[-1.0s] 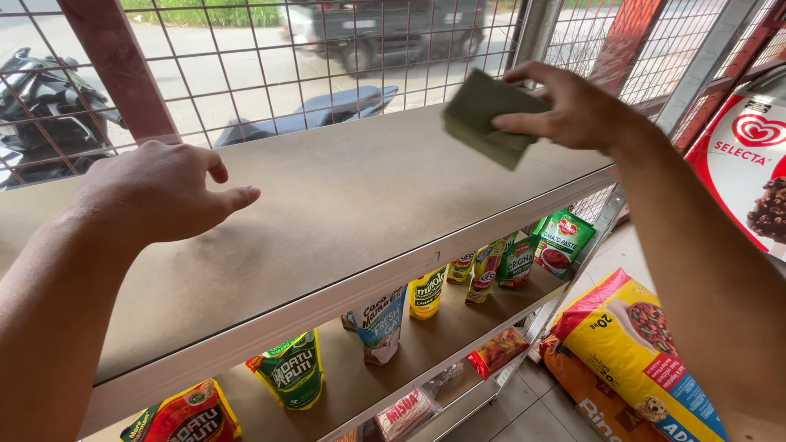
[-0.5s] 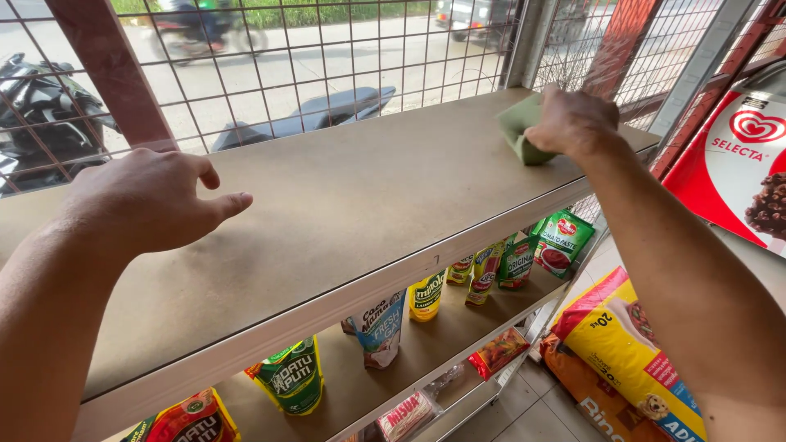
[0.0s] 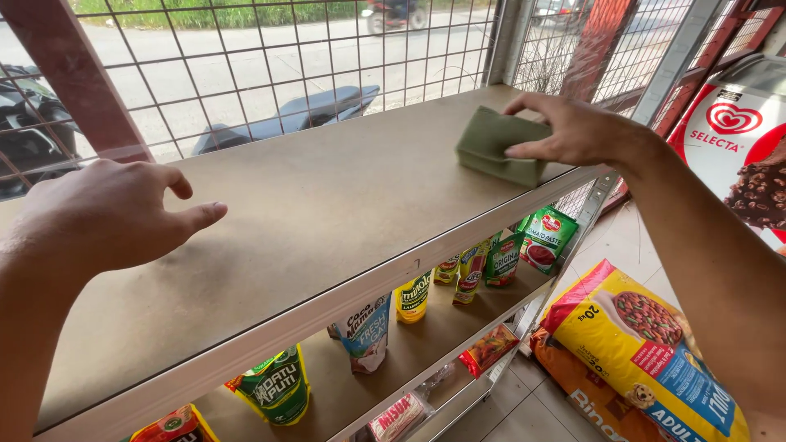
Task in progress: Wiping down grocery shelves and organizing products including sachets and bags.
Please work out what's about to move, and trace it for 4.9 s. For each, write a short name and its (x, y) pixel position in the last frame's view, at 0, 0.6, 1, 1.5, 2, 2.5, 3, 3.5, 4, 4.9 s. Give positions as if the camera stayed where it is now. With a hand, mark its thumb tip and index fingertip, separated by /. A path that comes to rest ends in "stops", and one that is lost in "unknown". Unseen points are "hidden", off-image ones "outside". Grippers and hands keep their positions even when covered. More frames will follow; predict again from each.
folded green cloth: (501, 146) (443, 149) (524, 121) (490, 123) (527, 140) (519, 106) (544, 113) (545, 126) (488, 117) (470, 143)
left hand: (220, 214)/(172, 199) (220, 218)/(168, 203) (224, 219)/(170, 205) (217, 221)/(164, 207) (223, 224)/(171, 211) (222, 223)/(171, 212) (219, 227)/(167, 215) (213, 229)/(161, 215) (217, 230)/(167, 215) (237, 249)/(190, 233)
right hand: (515, 157)/(510, 118) (457, 156)/(451, 116) (522, 127)/(544, 89) (494, 129)/(515, 102) (541, 142)/(534, 113) (530, 122)/(527, 80) (548, 124)/(561, 90) (557, 133)/(552, 99) (498, 128)/(499, 89) (479, 146)/(479, 113)

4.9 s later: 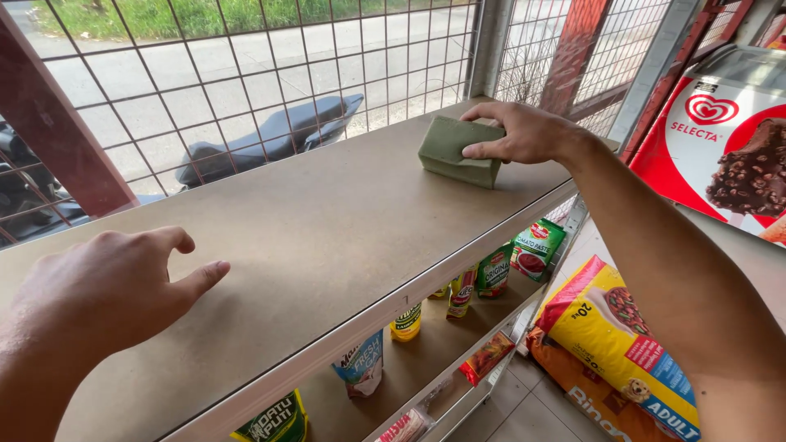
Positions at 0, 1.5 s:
folded green cloth: (461, 151) (549, 121)
left hand: (225, 273)/(175, 257) (288, 235)/(239, 228)
right hand: (470, 155)/(468, 121) (566, 136)/(566, 101)

